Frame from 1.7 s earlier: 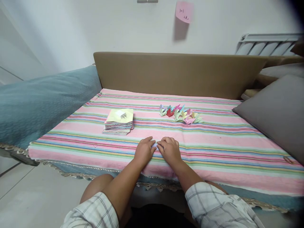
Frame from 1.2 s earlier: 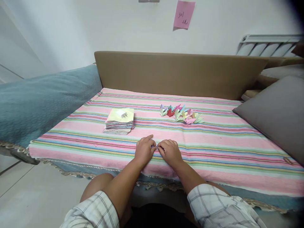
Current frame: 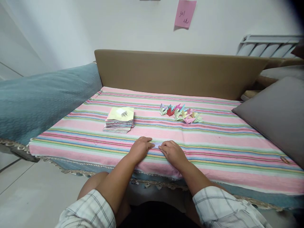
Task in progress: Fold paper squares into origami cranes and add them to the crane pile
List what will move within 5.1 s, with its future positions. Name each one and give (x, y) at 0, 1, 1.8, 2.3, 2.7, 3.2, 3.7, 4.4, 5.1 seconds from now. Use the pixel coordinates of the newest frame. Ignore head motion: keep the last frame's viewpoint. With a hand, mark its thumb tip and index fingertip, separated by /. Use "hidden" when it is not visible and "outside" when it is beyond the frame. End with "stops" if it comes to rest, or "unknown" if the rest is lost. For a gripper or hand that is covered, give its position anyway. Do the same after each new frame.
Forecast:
left hand: (152, 147)/(155, 146) (157, 157)/(161, 148) (158, 157)/(162, 148) (158, 157)/(162, 148) (157, 157)/(162, 148) (157, 158)/(160, 148) (148, 158)/(146, 144) (154, 146)/(155, 146) (156, 151)/(156, 150)
right hand: (160, 149)/(159, 148) (166, 152)/(163, 150) (171, 146)/(169, 148) (171, 149)/(165, 144) (167, 156)/(168, 145) (157, 159)/(156, 145) (157, 158)/(156, 147) (158, 150)/(156, 146) (160, 147)/(157, 145)

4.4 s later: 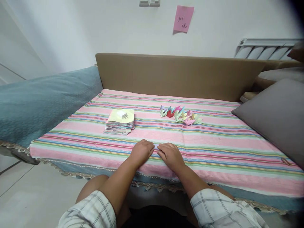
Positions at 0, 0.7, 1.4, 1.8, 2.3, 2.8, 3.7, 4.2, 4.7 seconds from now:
left hand: (154, 148)/(155, 148) (156, 153)/(157, 152) (157, 154)/(157, 153) (158, 153)/(157, 154) (157, 152)/(157, 146) (156, 152)/(156, 152) (155, 163)/(157, 154) (150, 168)/(153, 154) (162, 167)/(163, 152)
right hand: (158, 151)/(157, 148) (161, 149)/(157, 147) (161, 155)/(160, 152) (162, 148)/(159, 147) (159, 149)/(159, 149) (160, 152)/(159, 152) (164, 159)/(158, 155) (162, 169)/(160, 153) (160, 168)/(159, 152)

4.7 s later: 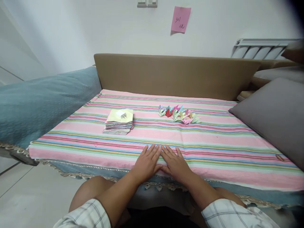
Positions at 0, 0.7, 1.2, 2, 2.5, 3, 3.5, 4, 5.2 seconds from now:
left hand: (162, 166)/(162, 151) (160, 165)/(161, 150) (154, 153)/(156, 153) (156, 159)/(159, 150) (159, 162)/(159, 150) (159, 163)/(158, 150) (158, 160)/(158, 151) (157, 152)/(156, 152) (156, 147)/(154, 150)
right hand: (160, 167)/(158, 151) (156, 167)/(156, 152) (161, 150)/(159, 150) (163, 152)/(157, 150) (163, 155)/(158, 151) (162, 153)/(158, 151) (162, 152)/(159, 151) (161, 151)/(159, 150) (160, 148)/(161, 151)

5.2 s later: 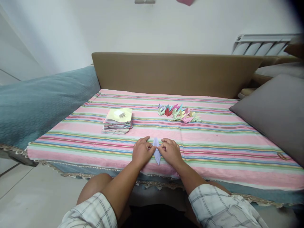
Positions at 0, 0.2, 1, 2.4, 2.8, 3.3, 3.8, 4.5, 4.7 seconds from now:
left hand: (155, 147)/(153, 150) (155, 147)/(153, 150) (156, 148)/(156, 145) (157, 147)/(153, 136) (159, 148)/(154, 137) (161, 152)/(157, 139) (160, 152)/(155, 137) (158, 146)/(153, 139) (158, 146)/(156, 145)
right hand: (159, 147)/(160, 151) (159, 148)/(161, 151) (159, 148)/(158, 146) (160, 145)/(160, 139) (159, 146)/(161, 140) (157, 146)/(160, 151) stops

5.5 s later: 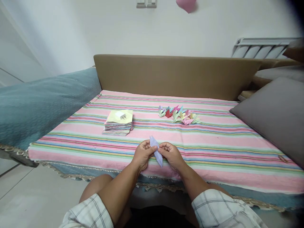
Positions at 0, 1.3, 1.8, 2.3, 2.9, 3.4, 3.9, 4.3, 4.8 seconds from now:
lavender origami paper: (156, 151) (155, 153) (159, 151) (159, 151) (158, 146) (157, 143) stops
left hand: (157, 146)/(154, 143) (156, 145)/(156, 146) (156, 152)/(157, 141) (157, 154)/(158, 148) (157, 151)/(157, 150) (157, 148)/(157, 150) (158, 147)/(155, 148) (158, 147)/(151, 144) (156, 146)/(151, 143)
right hand: (158, 149)/(159, 148) (159, 153)/(153, 149) (161, 150)/(159, 147) (161, 152)/(160, 149) (160, 152)/(159, 150) (160, 148)/(160, 149) (160, 147)/(161, 149) (160, 147)/(164, 149) (159, 148)/(161, 142)

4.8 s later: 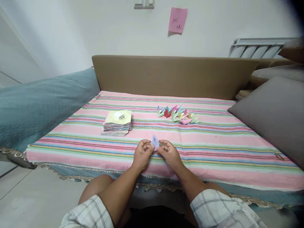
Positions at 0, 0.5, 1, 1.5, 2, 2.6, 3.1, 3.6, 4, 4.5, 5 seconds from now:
lavender origami paper: (155, 142) (155, 143) (159, 148) (158, 150) (159, 152) (158, 154) (160, 155) (160, 154) (160, 155) (161, 155) (159, 153)
left hand: (155, 146)/(150, 143) (156, 147)/(151, 141) (160, 153)/(157, 150) (160, 154)/(156, 152) (160, 156)/(156, 154) (159, 153)/(155, 155) (161, 157)/(157, 157) (162, 157)/(157, 157) (161, 156)/(157, 156) (162, 158)/(158, 157) (161, 154)/(157, 155)
right hand: (157, 148)/(159, 142) (157, 148)/(156, 144) (158, 147)/(158, 148) (160, 145)/(157, 147) (160, 147)/(160, 150) stops

